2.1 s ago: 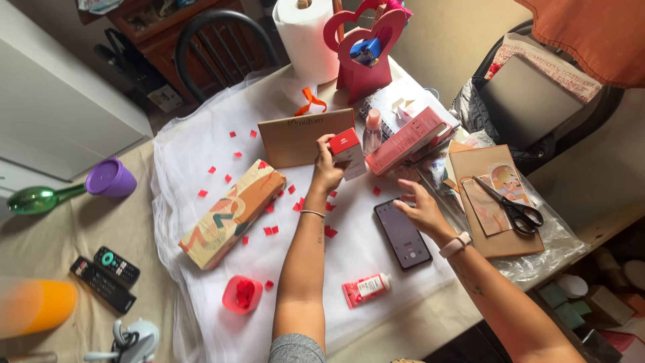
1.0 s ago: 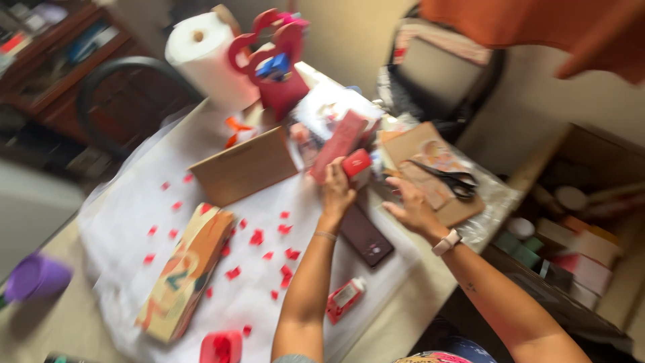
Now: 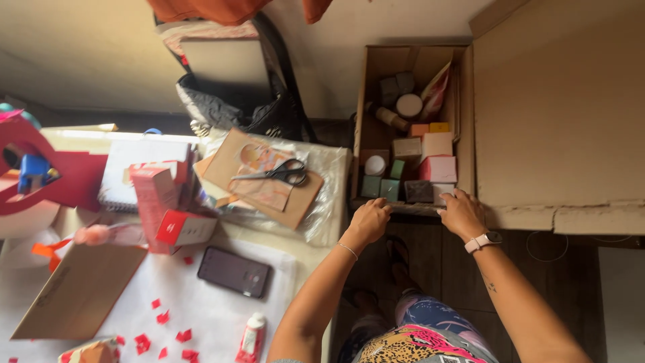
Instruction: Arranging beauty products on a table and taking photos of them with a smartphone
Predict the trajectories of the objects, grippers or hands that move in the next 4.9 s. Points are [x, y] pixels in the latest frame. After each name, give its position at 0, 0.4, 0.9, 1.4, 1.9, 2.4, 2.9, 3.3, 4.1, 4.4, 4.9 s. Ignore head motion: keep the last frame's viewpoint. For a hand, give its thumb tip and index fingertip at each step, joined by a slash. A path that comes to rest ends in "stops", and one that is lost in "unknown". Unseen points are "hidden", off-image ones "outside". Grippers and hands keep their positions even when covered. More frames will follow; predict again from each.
white and bright pink box: [439, 168] [439, 168] [438, 167] [434, 161] [449, 140] [415, 147] [379, 149] [357, 145] [252, 253] [199, 353] outside
cream box with coral figure: [437, 144] [437, 144] [437, 144] [437, 144] [437, 144] [437, 144] [429, 157] [429, 167] [376, 286] [324, 342] outside
left hand: [389, 218]/[391, 209] [428, 204]/[429, 192] [416, 203]/[427, 182] [417, 198]/[418, 180] [448, 184]/[428, 127] [409, 173]/[396, 144] [377, 167]/[379, 145] [364, 156]/[352, 134] [250, 295]/[235, 268] outside outside
right hand: [440, 213]/[440, 195] [441, 190]/[433, 173] [437, 184]/[440, 157] [424, 174]/[456, 142] [452, 121]/[454, 95] [457, 66]/[432, 88] [439, 180]/[430, 134] [436, 178]/[427, 143] [436, 216]/[370, 174] [317, 314]/[294, 330] outside

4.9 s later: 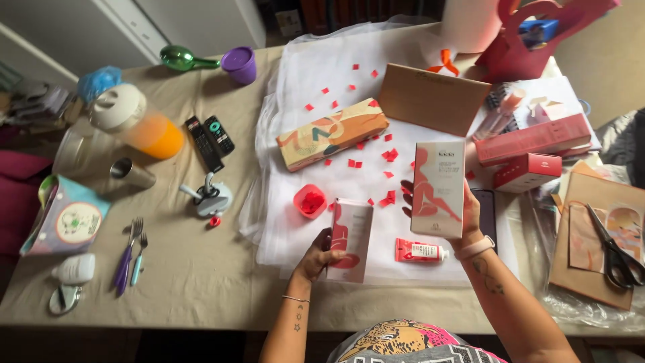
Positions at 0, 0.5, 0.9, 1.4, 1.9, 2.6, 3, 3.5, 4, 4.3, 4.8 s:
white and bright pink box: [350, 241] [336, 256] [332, 259] [338, 254] stops
cream box with coral figure: [438, 189] [432, 185] [441, 180] [419, 160] [412, 131] [383, 135] [378, 131] [377, 130] [375, 129] [373, 132] [373, 134]
pink spray bottle: [499, 116] [499, 116] [499, 116] [499, 116] [499, 116] [499, 116] [499, 116] [499, 116] [497, 96] [463, 81] [399, 102]
left hand: [344, 252]/[340, 231] [334, 262]/[330, 248] [328, 265]/[310, 250] [405, 182]/[391, 164] [406, 160]/[395, 132] [333, 141]/[323, 104] [331, 140]/[322, 108] [332, 143]/[324, 104] [364, 145]/[360, 93] [365, 151]/[360, 101] [364, 151]/[356, 105]
right hand: [468, 174]/[423, 169] [450, 175]/[417, 173] [464, 167]/[444, 165] [424, 156]/[419, 144] [416, 127]/[417, 109] [387, 135]/[381, 122] [381, 130]/[374, 120] [418, 118]/[426, 100] [495, 96]/[507, 91] [462, 75]/[473, 58] [392, 101]/[404, 86]

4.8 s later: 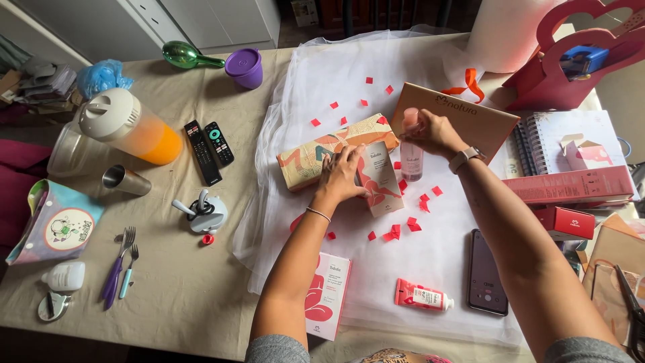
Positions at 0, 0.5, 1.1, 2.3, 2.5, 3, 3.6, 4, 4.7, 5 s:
pink spray bottle: [411, 147] [407, 155] [410, 157] [404, 155] [404, 156] [404, 157] stops
tall narrow pink box: [567, 189] [567, 189] [567, 189] [555, 187] [554, 168] [506, 91] [474, 114] [448, 114] [428, 127] [448, 114]
left hand: [368, 196]/[363, 145] [400, 137]/[404, 111] [401, 133]/[403, 111] [410, 136]/[411, 116] [408, 138]/[411, 117] [409, 133]/[407, 128] [411, 134]/[408, 128] [410, 135]/[408, 126] stops
right hand: [403, 143]/[419, 127] [397, 144]/[408, 130] [401, 143]/[411, 137] [590, 181]/[623, 187] [597, 159]/[604, 159] [519, 138]/[521, 133] [494, 132]/[472, 127] [435, 140]/[446, 123] [433, 136]/[439, 116] [439, 138]/[451, 113]

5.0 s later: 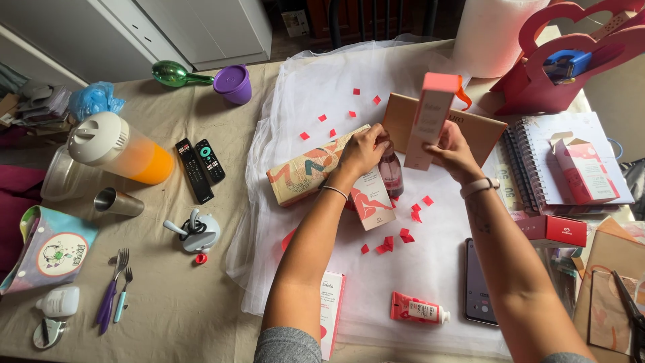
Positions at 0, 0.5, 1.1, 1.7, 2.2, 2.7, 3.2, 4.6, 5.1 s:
tall narrow pink box: [430, 121] [404, 135] [407, 133] [402, 133] [419, 135] [421, 137] [416, 144] [426, 140] [426, 145]
left hand: [388, 144]/[385, 136] [390, 143]/[389, 133] [376, 136]/[371, 122] [379, 145]/[372, 139] [375, 141]/[371, 131] [376, 140]/[373, 128] [376, 143]/[372, 130] [381, 154]/[378, 141] [414, 212]/[416, 200]
right hand: [420, 147]/[430, 121] [405, 166]/[413, 136] [412, 162]/[414, 136] [412, 160]/[410, 132] [417, 166]/[419, 142] [420, 162]/[422, 140] [418, 168]/[420, 145] [423, 171]/[441, 142] [493, 250]/[507, 235]

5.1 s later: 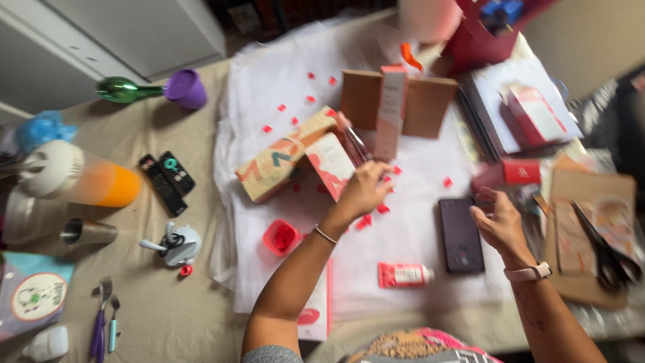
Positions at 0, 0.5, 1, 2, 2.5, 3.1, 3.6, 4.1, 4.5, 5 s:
cream box with coral figure: [332, 164] [332, 164] [332, 164] [332, 164] [332, 164] [332, 164] [344, 192] [343, 189] [351, 185] [351, 185]
pink spray bottle: [355, 140] [355, 140] [355, 140] [355, 140] [355, 140] [355, 140] [355, 140] [355, 140] [355, 140] [369, 151]
black smartphone: [461, 235] [458, 239] [435, 243] [448, 287] [459, 286] [452, 260] [496, 220] [484, 205] [478, 197] [466, 186]
left hand: [393, 185]/[392, 172] [441, 242]/[433, 233] [412, 237]/[410, 225] [407, 276]/[401, 258] [414, 284]/[406, 264] [410, 269]/[403, 248] [339, 192]/[354, 167] [340, 175]/[347, 167] [366, 163]/[354, 129] [360, 120]/[336, 114]
right hand: [472, 207]/[483, 190] [463, 233]/[474, 235] [438, 257]/[434, 228] [451, 294]/[437, 247] [463, 304]/[447, 257] [476, 273]/[452, 239] [527, 235]/[490, 206] [516, 226]/[481, 202] [511, 219]/[478, 202] [496, 209]/[468, 194]

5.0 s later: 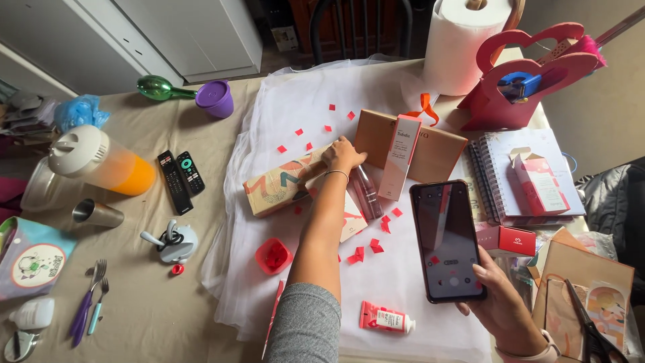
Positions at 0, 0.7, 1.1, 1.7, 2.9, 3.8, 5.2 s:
cream box with coral figure: [351, 217] [351, 217] [351, 217] [334, 204] [362, 196] [377, 184] [371, 190]
pink spray bottle: [365, 188] [367, 196] [329, 217] [257, 244] [301, 217] [306, 208] [306, 214]
black smartphone: [447, 241] [438, 252] [435, 259] stops
left hand: [366, 154]/[344, 145] [373, 161]/[362, 162] [348, 147]/[335, 130] [294, 178]/[286, 160] [334, 176]/[323, 174] [322, 175]/[312, 169] [331, 171]/[324, 163]
right hand: [473, 269]/[451, 248] [459, 259]/[442, 259] [437, 275]/[457, 296] [330, 233]/[362, 195] [352, 230]/[388, 195] [358, 205]/[395, 181] [407, 263]/[443, 238]

